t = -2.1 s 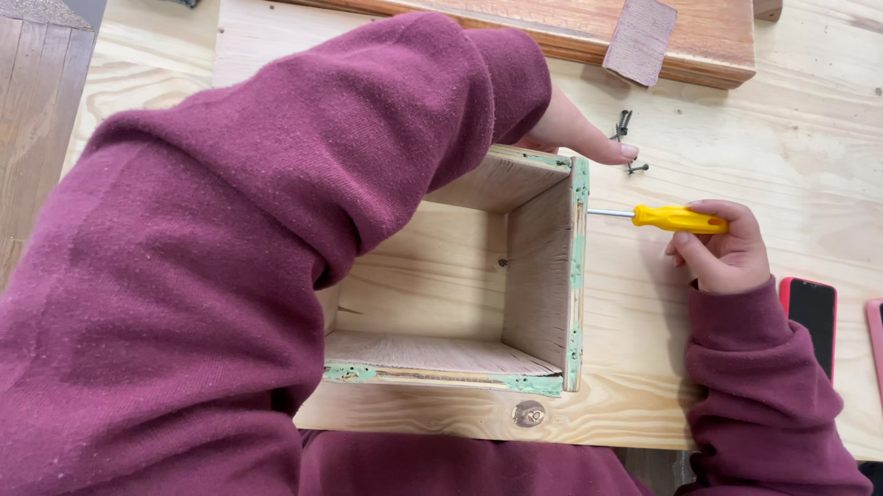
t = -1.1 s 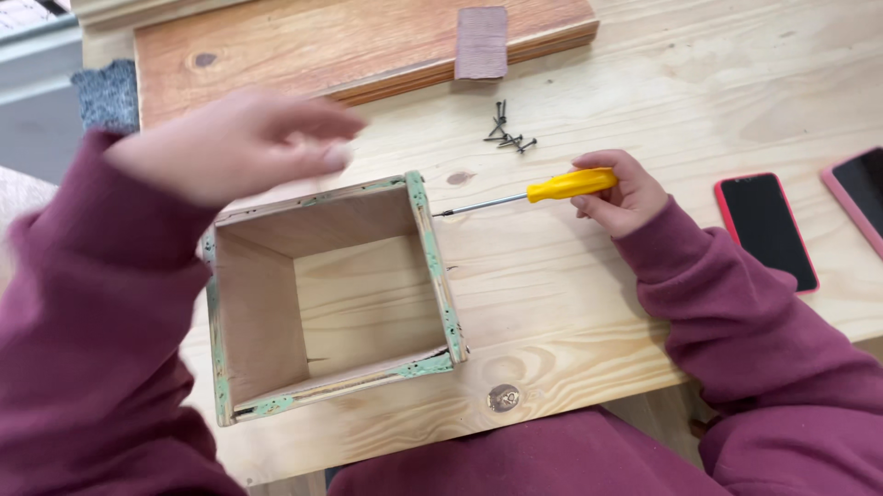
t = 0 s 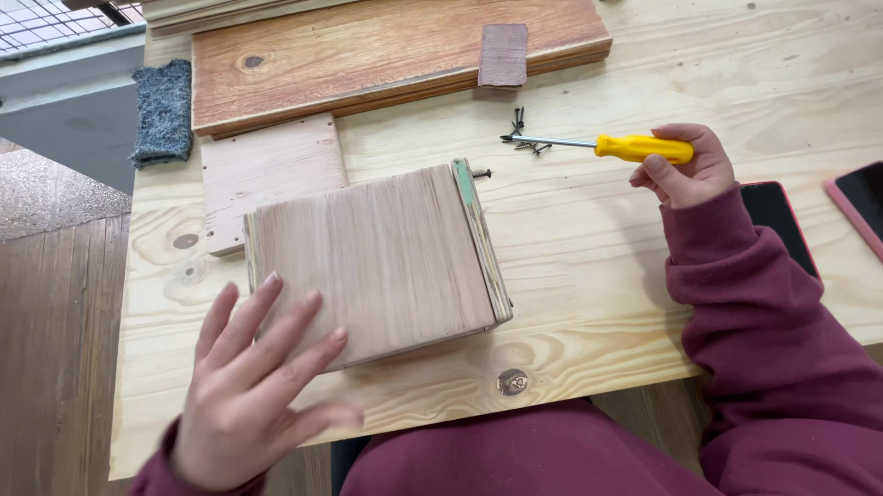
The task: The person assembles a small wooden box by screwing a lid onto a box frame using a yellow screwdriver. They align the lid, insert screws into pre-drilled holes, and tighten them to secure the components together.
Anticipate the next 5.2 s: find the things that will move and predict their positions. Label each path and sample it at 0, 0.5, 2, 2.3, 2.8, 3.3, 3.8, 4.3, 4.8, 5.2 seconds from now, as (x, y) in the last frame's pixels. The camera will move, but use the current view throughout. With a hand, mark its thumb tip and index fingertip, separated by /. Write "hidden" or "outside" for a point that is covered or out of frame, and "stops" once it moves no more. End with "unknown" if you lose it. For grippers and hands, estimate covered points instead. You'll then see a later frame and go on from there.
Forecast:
yellow screwdriver: (611, 146) (606, 156) (606, 176) (600, 179) (593, 179) (600, 176) (597, 170) (600, 168) (601, 171) (608, 174)
wooden box frame: (375, 265) (372, 272) (397, 274) stops
left hand: (366, 415)/(340, 335) (438, 171)/(409, 183) (466, 172)/(393, 173) (467, 170)/(394, 169) (468, 171)/(396, 167) (467, 170)/(395, 167) (469, 169)/(397, 169) (472, 174)/(397, 170) (474, 177)/(401, 180) (475, 175)/(402, 180)
right hand: (649, 158)/(660, 135) (644, 166)/(655, 141) (669, 173)/(663, 158) (662, 175)/(655, 160) (654, 170)/(646, 156) (665, 166)/(655, 153) (661, 166)/(669, 135) (673, 153)/(674, 128) (662, 161)/(670, 135) (690, 154)/(661, 157)

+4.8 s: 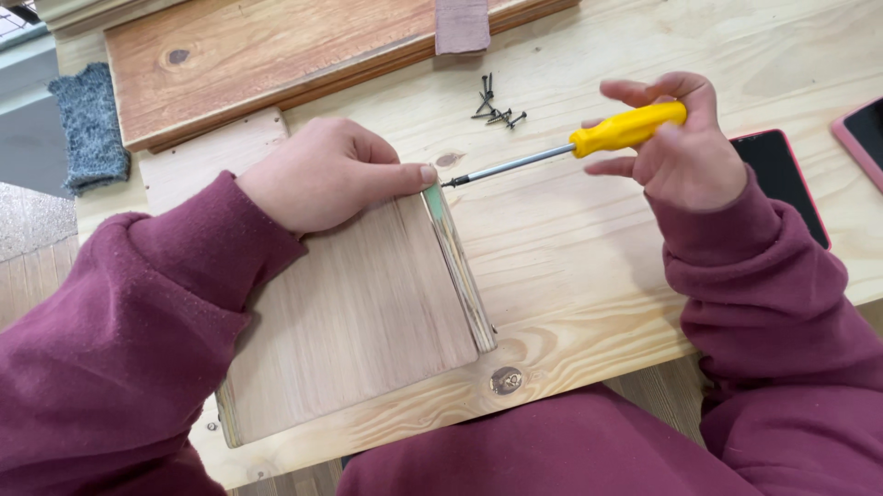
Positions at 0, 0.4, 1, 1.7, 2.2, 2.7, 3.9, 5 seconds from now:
yellow screwdriver: (584, 142) (592, 145) (592, 150) (584, 157) (587, 154) (584, 151) (653, 109) (685, 88)
wooden box frame: (356, 306) (358, 302) (359, 303) (358, 304) (361, 301) (360, 302) (349, 297) (399, 267)
left hand: (436, 174)/(350, 191) (437, 170)/(353, 190) (436, 171)/(351, 188) (436, 171)/(355, 193) (437, 171)/(351, 184) (439, 171)/(354, 189) (276, 56)/(313, 82) (352, 193)/(370, 159)
right hand: (653, 126)/(660, 92) (684, 117)/(651, 118) (690, 112)/(669, 136) (672, 113)/(642, 141) (667, 145)/(656, 118) (675, 129)/(652, 122) (741, 70)/(715, 88) (786, 53)/(743, 64)

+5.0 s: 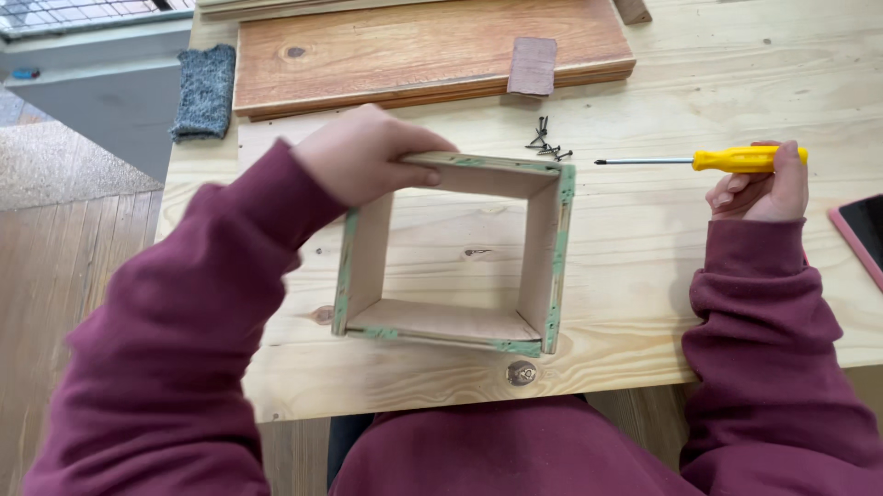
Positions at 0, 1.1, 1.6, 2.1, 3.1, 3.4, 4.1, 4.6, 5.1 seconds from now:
yellow screwdriver: (708, 160) (709, 163) (725, 155) (723, 158) (739, 146) (635, 216) (608, 219) (610, 222) (675, 206)
wooden box frame: (453, 252) (455, 304) stops
plywood lid with drilled holes: (269, 135) (304, 164) (285, 135) (407, 181) (470, 211) (470, 211) (470, 205) (469, 211) (461, 212)
left hand: (437, 178)/(454, 157) (320, 217)/(320, 177) (272, 145)/(284, 143) (417, 245)/(427, 229) (375, 251)/(370, 208) (325, 347)/(328, 228) (370, 380)/(350, 246) (373, 380)/(341, 245) (342, 348)/(294, 245)
right hand: (791, 144)/(757, 148) (768, 155)/(760, 148) (805, 145)/(779, 149) (805, 149)/(773, 151) (834, 155)/(798, 146) (638, 296)/(671, 269) (605, 297)/(634, 274) (602, 299)/(636, 277) (656, 213)/(671, 180)

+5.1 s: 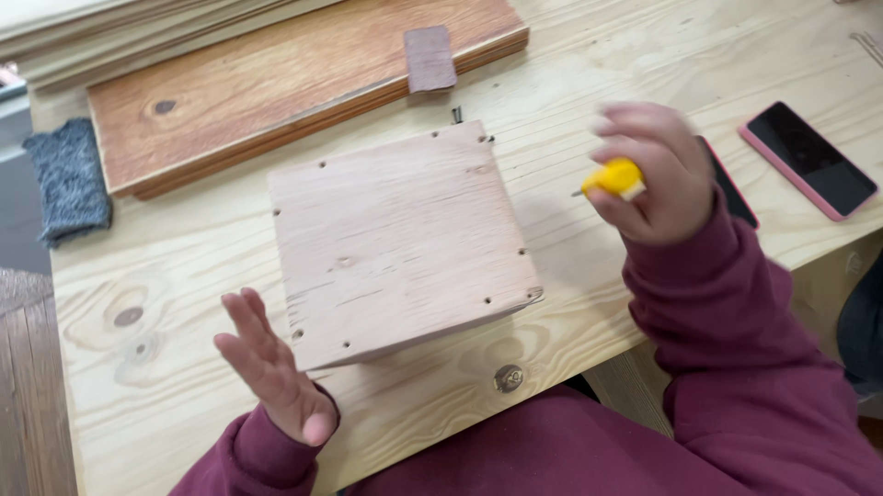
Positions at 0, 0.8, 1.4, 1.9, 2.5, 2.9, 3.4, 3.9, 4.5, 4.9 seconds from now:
yellow screwdriver: (611, 179) (489, 138) (507, 187) (430, 213) (488, 265) (480, 227) (269, 295) (236, 319) (226, 377) (299, 308)
plywood lid with drilled holes: (400, 241) (400, 241) (382, 247) (323, 258) (319, 287) (276, 286) stops
black screw: hidden hidden hidden hidden (342, 334) (349, 335) (283, 366) (283, 374) (205, 434) (217, 423)
left hand: (313, 436)/(218, 347) (275, 395)/(226, 297) (345, 391)/(307, 338) (307, 418)/(305, 347) (316, 406)/(306, 348) (352, 335)/(340, 335) (346, 343)/(335, 342) (348, 346)/(340, 341) (319, 392)/(261, 325) (341, 340)/(163, 239)
right hand: (595, 192)/(600, 153) (495, 147)/(497, 139) (417, 290)/(415, 306) (370, 313)/(376, 335) (466, 320)/(503, 254) (627, 109)/(562, 114) (285, 283)/(306, 222) (240, 335)/(265, 254) (250, 465)/(186, 313) outside/(184, 201)

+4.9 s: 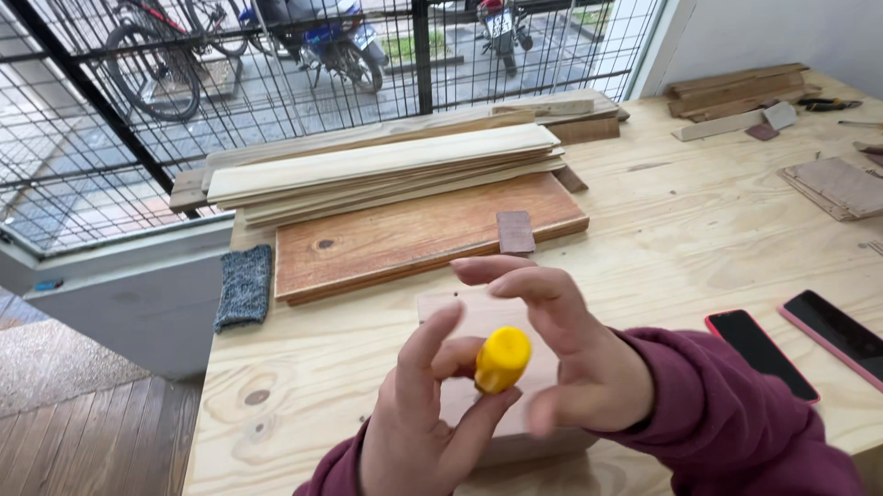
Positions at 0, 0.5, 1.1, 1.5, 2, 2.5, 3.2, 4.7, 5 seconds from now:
yellow screwdriver: (499, 362) (374, 351) (427, 359) (423, 362) (395, 376) (395, 370) (402, 361) (399, 356) (409, 356)
plywood lid with drilled holes: (476, 320) (520, 365) (520, 362) (518, 362) (516, 362) stops
black screw: (461, 417) (471, 409) (460, 412) (460, 408) (454, 402) (452, 397) (447, 399) (451, 399) (458, 406)
left hand: (509, 393)/(451, 311) (414, 380)/(304, 322) (453, 392)/(385, 325) (451, 398)/(383, 332) (399, 394)/(343, 357) (411, 441)/(350, 336) (405, 388)/(357, 325) (401, 372)/(330, 300) (432, 373)/(365, 305)
right hand: (546, 427)/(494, 291) (582, 315)/(573, 272) (586, 328)/(555, 289) (584, 328)/(553, 290) (583, 326)/(552, 291) (585, 328)/(550, 294) (587, 319)/(554, 290) (591, 318)/(558, 293) (597, 317)/(592, 278)

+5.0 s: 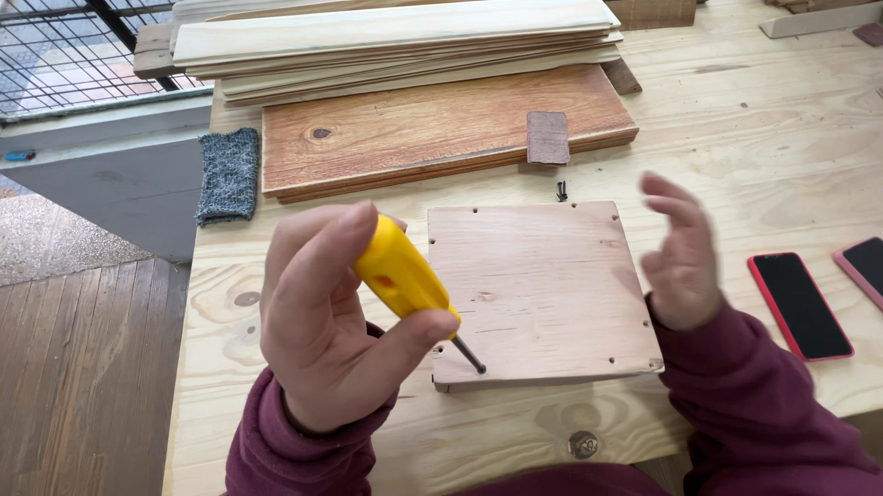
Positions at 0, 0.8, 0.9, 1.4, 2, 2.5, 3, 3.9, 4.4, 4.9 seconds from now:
yellow screwdriver: (418, 292) (468, 336) (510, 316) (572, 339) (577, 329) (569, 336) (572, 323) (597, 303) (577, 290) (573, 293)
wooden box frame: (538, 384) (538, 384) (538, 384) (518, 397) (504, 433) (522, 413) (513, 431) (523, 400) stops
plywood lid with drilled holes: (541, 289) (541, 289) (541, 289) (505, 295) (493, 322) (500, 309) (497, 325) (514, 295) stops
black screw: (481, 369) (465, 414) (463, 407) (477, 400) (468, 402) stops
left hand: (446, 312)/(359, 218) outside/(448, 271) (386, 409)/(380, 205) (460, 222)/(459, 219) (442, 204)/(435, 190) (470, 394)/(459, 329) (458, 393)/(459, 352) (448, 213)/(452, 210) stops
right hand: (647, 249)/(650, 201) (474, 356)/(449, 295) (502, 358)/(489, 281) (556, 372)/(585, 322) (565, 358)/(599, 266) (552, 376)/(582, 282) (558, 353)/(600, 261) (584, 336)/(657, 247) (565, 318)/(623, 230) (560, 326)/(621, 237)

